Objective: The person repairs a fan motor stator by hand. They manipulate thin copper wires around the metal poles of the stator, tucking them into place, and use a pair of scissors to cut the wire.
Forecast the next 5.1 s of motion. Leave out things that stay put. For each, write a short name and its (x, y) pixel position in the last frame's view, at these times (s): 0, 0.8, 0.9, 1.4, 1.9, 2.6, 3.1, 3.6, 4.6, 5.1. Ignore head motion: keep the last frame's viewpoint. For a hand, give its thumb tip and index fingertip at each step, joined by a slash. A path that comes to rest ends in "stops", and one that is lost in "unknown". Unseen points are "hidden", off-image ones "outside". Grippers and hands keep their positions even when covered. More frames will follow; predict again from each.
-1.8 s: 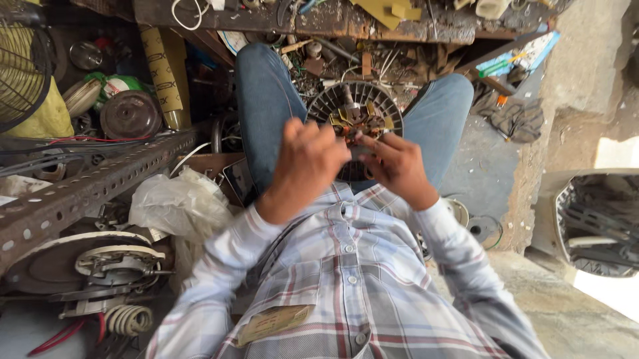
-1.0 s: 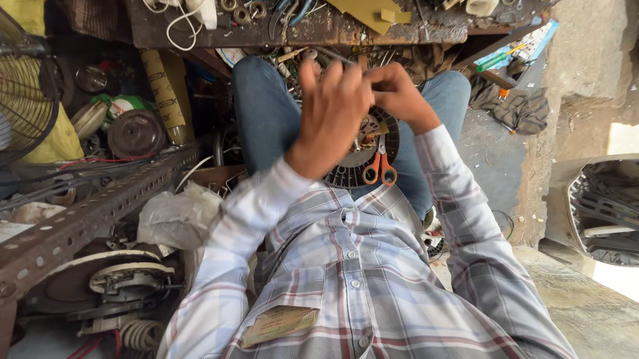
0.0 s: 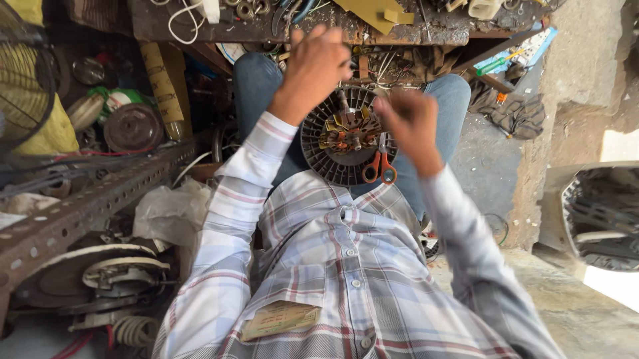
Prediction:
thin copper wire: (346, 95) (344, 144) (344, 147) (333, 103) (333, 102) (334, 101) (357, 86) (276, 99) (339, 141) (330, 110)
left hand: (350, 72)/(341, 70) (357, 179)/(355, 166) (355, 180)/(351, 169) (330, 79)/(320, 80) (371, 115)/(362, 118) (332, 69)/(323, 75) (367, 109)/(361, 117) (340, 150)/(325, 149) (353, 165)/(353, 162) (331, 98)/(320, 96)
right hand: (369, 106)/(376, 104) (372, 97)/(373, 86) (375, 128)/(374, 120) (351, 158)/(352, 143) (363, 99)/(358, 92) (356, 163)/(355, 138) (360, 95)/(354, 89) (357, 150)/(352, 131) (363, 98)/(363, 93) (348, 157)/(347, 127)

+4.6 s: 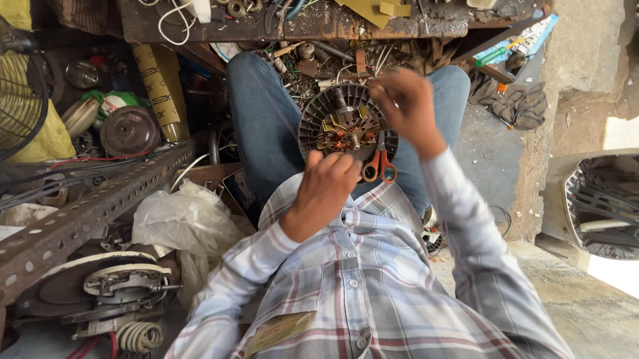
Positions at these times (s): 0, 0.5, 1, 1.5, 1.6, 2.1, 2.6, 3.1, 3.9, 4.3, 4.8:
thin copper wire: (344, 148) (335, 114) (306, 107) (270, 99) (270, 101) (273, 112) (276, 122) (334, 101) (276, 111) (331, 101) (353, 128)
left hand: (359, 172)/(359, 168) (335, 102)/(324, 100) (369, 96)/(360, 103) (348, 150)/(337, 155) (338, 119)/(326, 125) (370, 48)/(361, 50) (353, 186)/(348, 177) (342, 68)/(332, 68) (340, 163)/(335, 165) (332, 73)/(322, 73) (367, 160)/(362, 161)
right hand: (369, 101)/(369, 96) (354, 164)/(353, 134) (363, 95)/(358, 88) (361, 162)/(356, 140) (358, 167)/(356, 144) (359, 96)/(355, 84) (365, 128)/(366, 117) (371, 134)/(383, 120) (361, 161)/(356, 137) (360, 138)/(367, 127) (363, 109)/(357, 106)

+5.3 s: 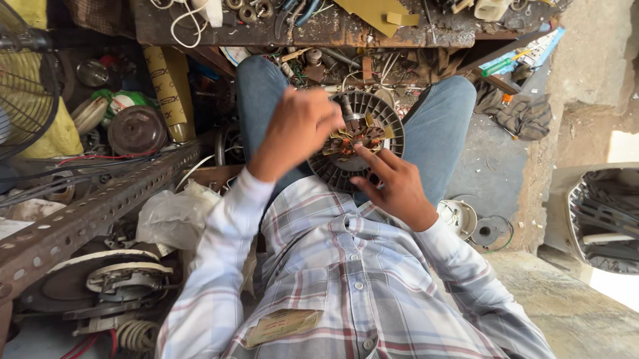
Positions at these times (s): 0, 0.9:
thin copper wire: (342, 138) (290, 127)
left hand: (344, 125)/(334, 124) (361, 190)/(356, 183)
right hand: (354, 180)/(357, 146) (377, 125)/(375, 112)

